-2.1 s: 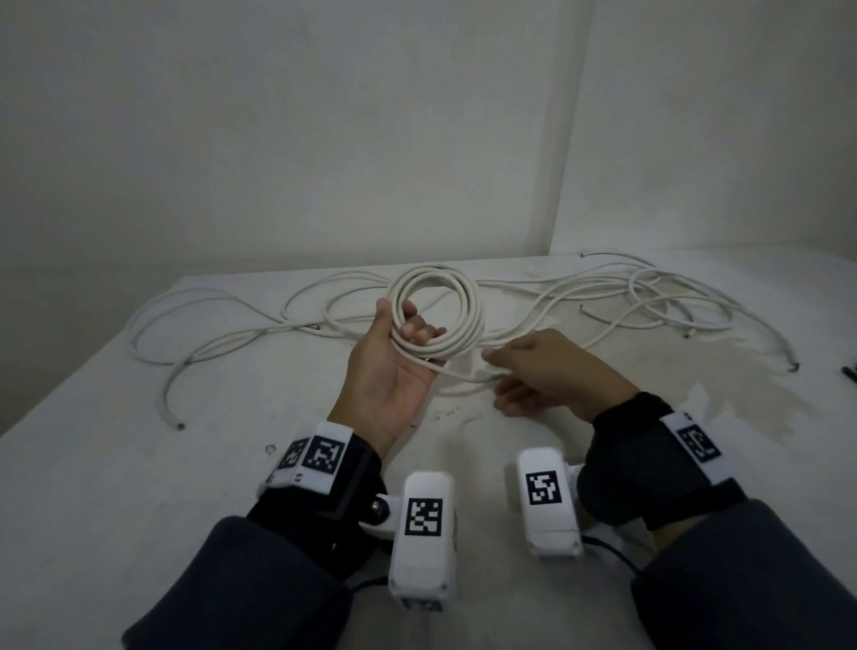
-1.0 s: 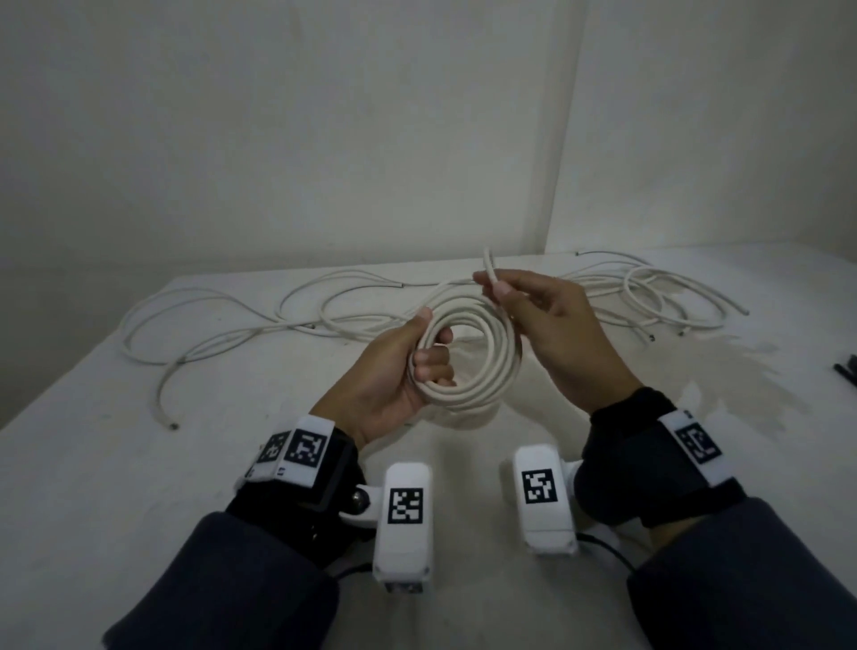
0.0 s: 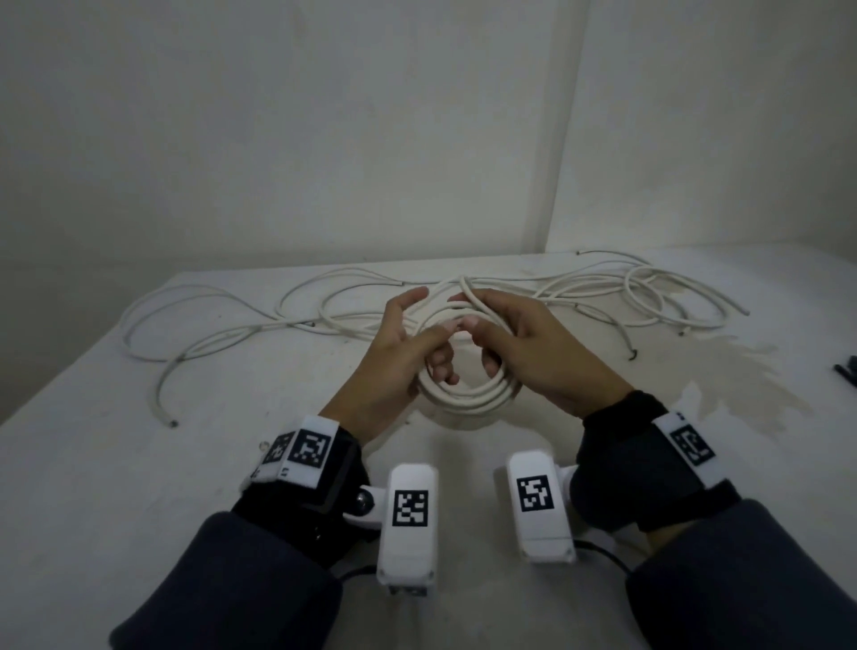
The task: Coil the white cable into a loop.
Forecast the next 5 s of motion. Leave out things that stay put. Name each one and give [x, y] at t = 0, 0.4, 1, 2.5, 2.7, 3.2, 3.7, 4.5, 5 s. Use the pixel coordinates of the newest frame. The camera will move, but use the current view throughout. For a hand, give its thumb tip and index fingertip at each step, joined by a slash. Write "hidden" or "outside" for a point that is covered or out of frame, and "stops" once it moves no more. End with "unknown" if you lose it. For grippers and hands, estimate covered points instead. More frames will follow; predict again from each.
white cable: [467, 357] [471, 385] [475, 371] [407, 292] [397, 288] [442, 321] [467, 363] [471, 391] [461, 369]
left hand: [452, 325]/[432, 287] [452, 301]/[454, 325] [427, 281]/[394, 323] [349, 274]/[377, 290] [336, 271]/[362, 285] [390, 283]/[415, 306] [450, 309]/[462, 346] [469, 327]/[483, 369] [442, 307]/[460, 330]
right hand: [461, 314]/[443, 309] [447, 335]/[428, 334] [455, 324]/[441, 320] [435, 372]/[433, 365] [482, 325]/[484, 327] [536, 264]/[555, 259] [494, 312]/[458, 302] [466, 315]/[464, 304] [451, 346]/[447, 310]

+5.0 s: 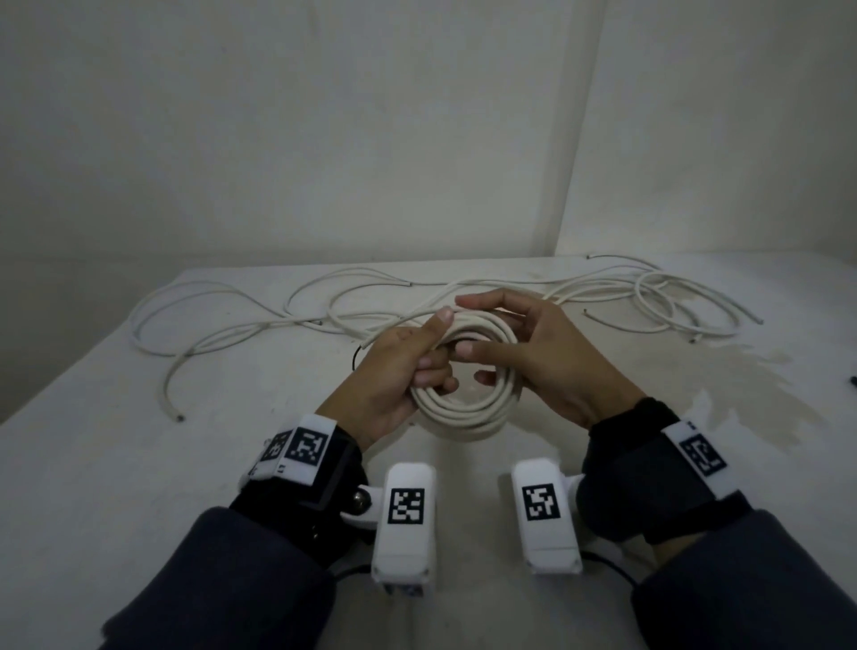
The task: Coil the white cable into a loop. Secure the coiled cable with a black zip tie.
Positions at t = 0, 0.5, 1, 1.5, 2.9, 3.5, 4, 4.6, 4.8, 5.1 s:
white cable: [467, 371] [509, 365] [488, 341] [480, 372] [615, 400] [551, 393] [461, 394] [467, 396] [469, 396] [481, 405]
black zip tie: hidden hidden hidden hidden outside [649, 305] [499, 336] [494, 332] [489, 329] [504, 346]
left hand: [449, 308]/[466, 332] [406, 288]/[412, 276] [467, 308]/[484, 310] [465, 317]/[485, 323] [597, 342]/[605, 361] [540, 334]/[543, 353] [453, 323]/[453, 348] [462, 323]/[462, 346] [467, 321]/[466, 345] [479, 326]/[483, 345]
right hand: [458, 348]/[455, 312] [499, 333]/[496, 308] [489, 307]/[493, 279] [474, 315]/[513, 323] outside [625, 314]/[640, 314] [485, 322]/[480, 333] [473, 357]/[483, 336] [469, 370]/[485, 351] [478, 372]/[489, 361]

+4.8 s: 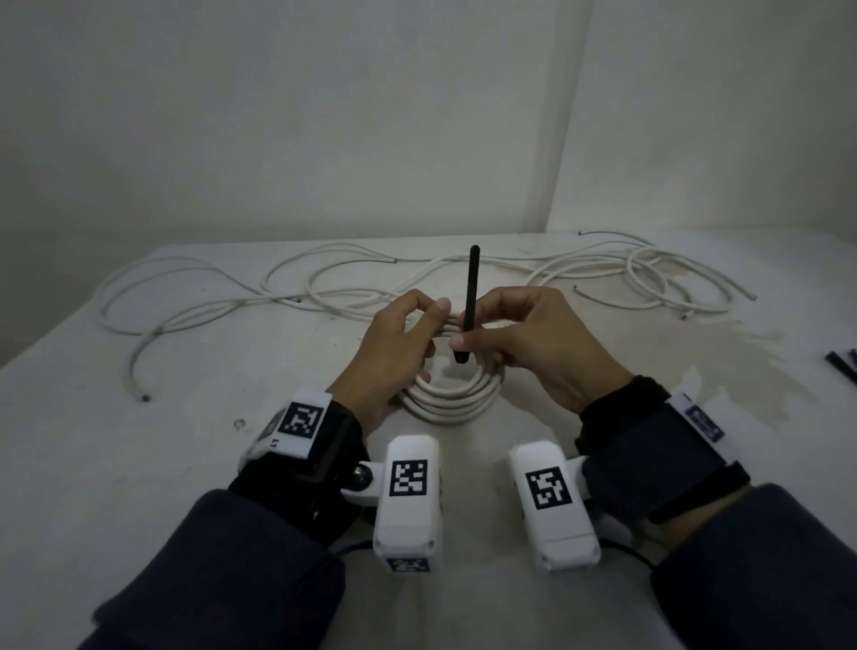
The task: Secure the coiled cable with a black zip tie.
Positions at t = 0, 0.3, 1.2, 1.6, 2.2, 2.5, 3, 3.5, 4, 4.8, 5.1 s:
white cable: [450, 374] [463, 384] [463, 379] [464, 380] [465, 377] [465, 378] [468, 379] [469, 380] [472, 383] [495, 404] [474, 399]
black zip tie: [470, 303] [487, 322] [483, 310] [492, 323] [482, 334] [482, 334] [484, 333] [483, 329] [479, 311] [519, 316] [491, 313]
left hand: [448, 296]/[448, 322] [460, 301]/[466, 321] [456, 305]/[469, 306] [459, 307]/[475, 303] [456, 299]/[477, 295] [456, 302]/[476, 296] [459, 299]/[482, 296] [461, 298]/[483, 296] [466, 300]/[490, 301] [497, 315]/[522, 341] [471, 316]/[496, 337]
right hand: [449, 347]/[465, 327] [459, 349]/[471, 337] [489, 275]/[476, 259] [483, 288]/[470, 272] [470, 306]/[461, 287] [473, 309]/[464, 292] [469, 302]/[469, 295] [469, 298]/[466, 295] [471, 320]/[483, 304] [521, 277]/[525, 286] [494, 280]/[495, 296]

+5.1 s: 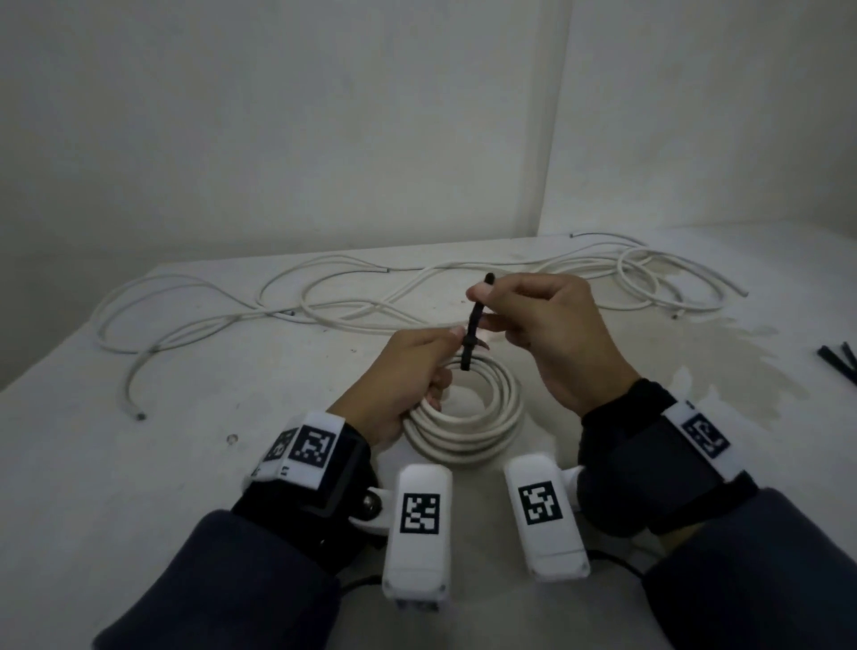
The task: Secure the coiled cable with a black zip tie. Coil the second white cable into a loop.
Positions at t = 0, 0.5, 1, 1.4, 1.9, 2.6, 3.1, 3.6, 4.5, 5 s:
white cable: [463, 406] [471, 406] [464, 401] [508, 389] [592, 344] [769, 252] [752, 253] [755, 257] [761, 262] [761, 262]
black zip tie: [475, 320] [481, 316] [482, 309] [530, 308] [618, 270] [813, 226] [801, 235] [789, 244] stops
white cable: [617, 267] [617, 267] [617, 267] [617, 267] [617, 267] [634, 288] [635, 248] [666, 252] [519, 317] [438, 338]
left hand: [458, 324]/[483, 344] [466, 316]/[475, 335] [480, 327]/[473, 347] [537, 314]/[522, 336] [633, 267]/[624, 287] [638, 275]/[610, 268] [612, 209]/[616, 193] [696, 226]/[723, 271] [444, 268]/[391, 203] [380, 342]/[378, 324]
right hand: [477, 288]/[478, 304] [469, 293]/[464, 302] [476, 284]/[479, 309] [528, 284]/[535, 299] [623, 236]/[623, 258] [800, 249]/[787, 254] [764, 198]/[785, 207] [739, 148]/[718, 156] [677, 306]/[664, 287] [553, 281]/[546, 284]

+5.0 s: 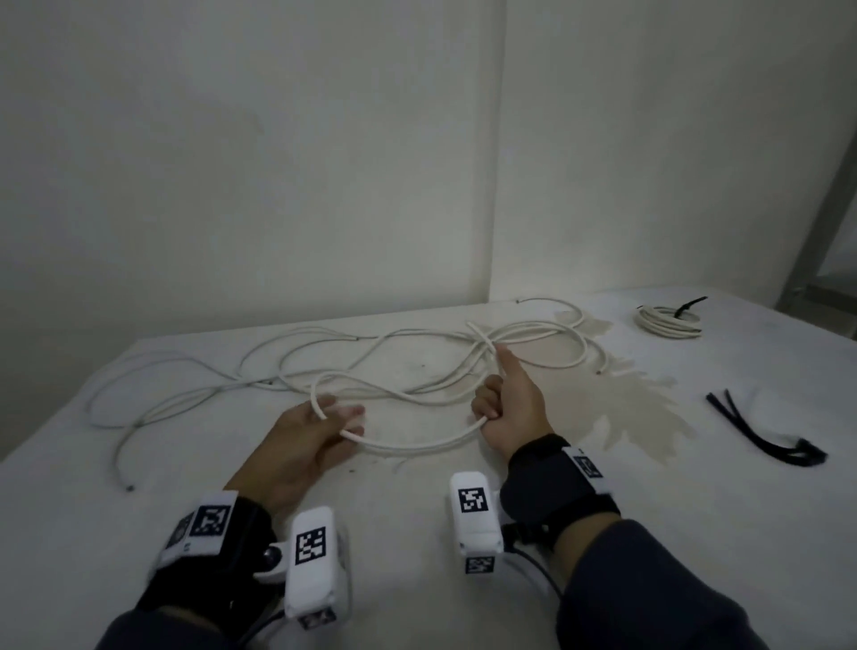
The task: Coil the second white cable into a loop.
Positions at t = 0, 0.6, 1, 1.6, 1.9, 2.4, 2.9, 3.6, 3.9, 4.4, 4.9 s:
white cable: [402, 399] [407, 397] [401, 406] [396, 393] [393, 384] [381, 406] [373, 395] [406, 425] [403, 420] [396, 417] [393, 420]
left hand: [350, 407]/[348, 391] [401, 426]/[412, 414] [366, 392]/[379, 393] [388, 404]/[397, 392] [389, 400]/[392, 392] [371, 381]/[367, 400] [397, 392]/[382, 412] [372, 388]/[404, 401] [375, 366]/[382, 385] [385, 381]/[399, 382] [383, 383]/[380, 398]
right hand: [493, 349]/[488, 351] [481, 365]/[487, 375] [428, 384]/[435, 393] [399, 376]/[395, 365] [382, 427]/[394, 379] [393, 445]/[380, 394] [403, 375]/[385, 373] [408, 394]/[404, 395] [398, 393]/[404, 379] [391, 380]/[413, 354] [384, 402]/[397, 393]

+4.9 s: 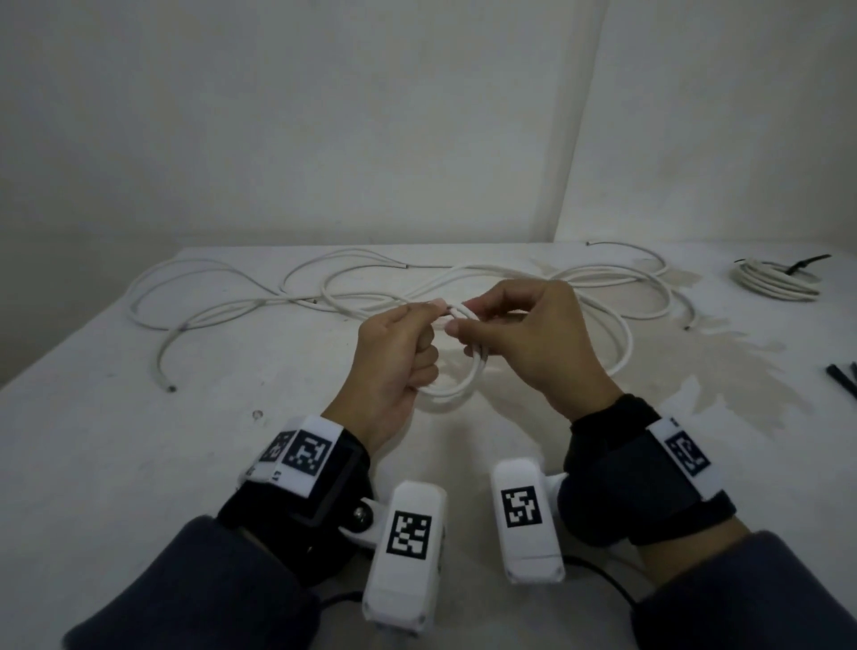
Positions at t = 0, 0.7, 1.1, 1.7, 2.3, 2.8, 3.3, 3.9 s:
white cable: [450, 350] [442, 345] [462, 324] [535, 274] [517, 284] [491, 343] stops
left hand: [443, 307]/[441, 321] [425, 279]/[412, 314] [435, 269]/[433, 289] [526, 316]/[553, 347] [468, 294]/[483, 276] [469, 323]/[488, 313] [477, 307]/[466, 316] [479, 283]/[456, 311]
right hand: [445, 326]/[461, 318] [454, 311]/[449, 328] [480, 284]/[451, 283] [572, 247]/[556, 227] [535, 256]/[525, 222] [494, 304]/[461, 293] [505, 272]/[486, 311] [503, 297]/[517, 303]

